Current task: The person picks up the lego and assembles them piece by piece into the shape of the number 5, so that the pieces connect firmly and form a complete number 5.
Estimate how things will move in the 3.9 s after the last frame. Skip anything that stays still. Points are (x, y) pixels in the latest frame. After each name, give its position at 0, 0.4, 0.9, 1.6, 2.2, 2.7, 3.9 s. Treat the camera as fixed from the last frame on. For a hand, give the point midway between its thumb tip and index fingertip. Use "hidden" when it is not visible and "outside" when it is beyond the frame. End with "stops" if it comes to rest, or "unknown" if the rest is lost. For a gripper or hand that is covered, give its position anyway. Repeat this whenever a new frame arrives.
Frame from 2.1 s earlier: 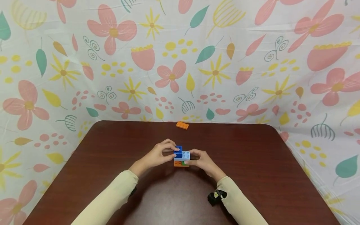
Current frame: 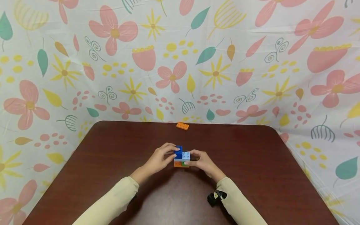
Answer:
right hand: (190, 159) (190, 159) (190, 159) (191, 159) (190, 159) (191, 159) (197, 150)

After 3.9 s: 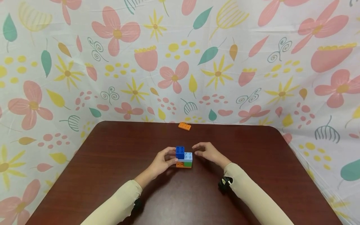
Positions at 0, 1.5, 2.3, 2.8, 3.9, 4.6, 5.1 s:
right hand: (199, 151) (196, 130) (193, 127) (191, 128) (193, 129) stops

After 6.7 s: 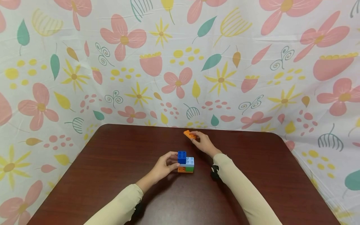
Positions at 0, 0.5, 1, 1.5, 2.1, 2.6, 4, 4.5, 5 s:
flat orange lego plate: (190, 135) (191, 135) (192, 136) (193, 138) (191, 145) (189, 149) (186, 152) stops
right hand: (196, 136) (198, 137) (199, 138) (200, 140) (199, 147) (197, 151) (193, 155) stops

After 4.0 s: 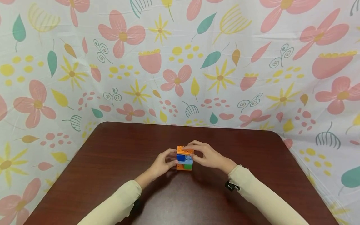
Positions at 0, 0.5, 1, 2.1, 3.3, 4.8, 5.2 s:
right hand: (192, 153) (191, 154) (191, 154) (190, 155) (193, 154) (197, 160) (197, 162)

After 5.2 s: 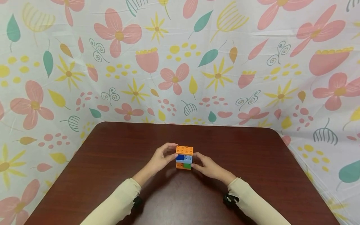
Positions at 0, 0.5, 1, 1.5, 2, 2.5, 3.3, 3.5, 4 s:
dark blue square lego brick: (180, 157) (181, 156) (182, 153) (183, 151) stops
flat orange lego plate: (184, 150) (185, 149) (186, 146) (187, 143) stops
left hand: (184, 150) (185, 149) (186, 146) stops

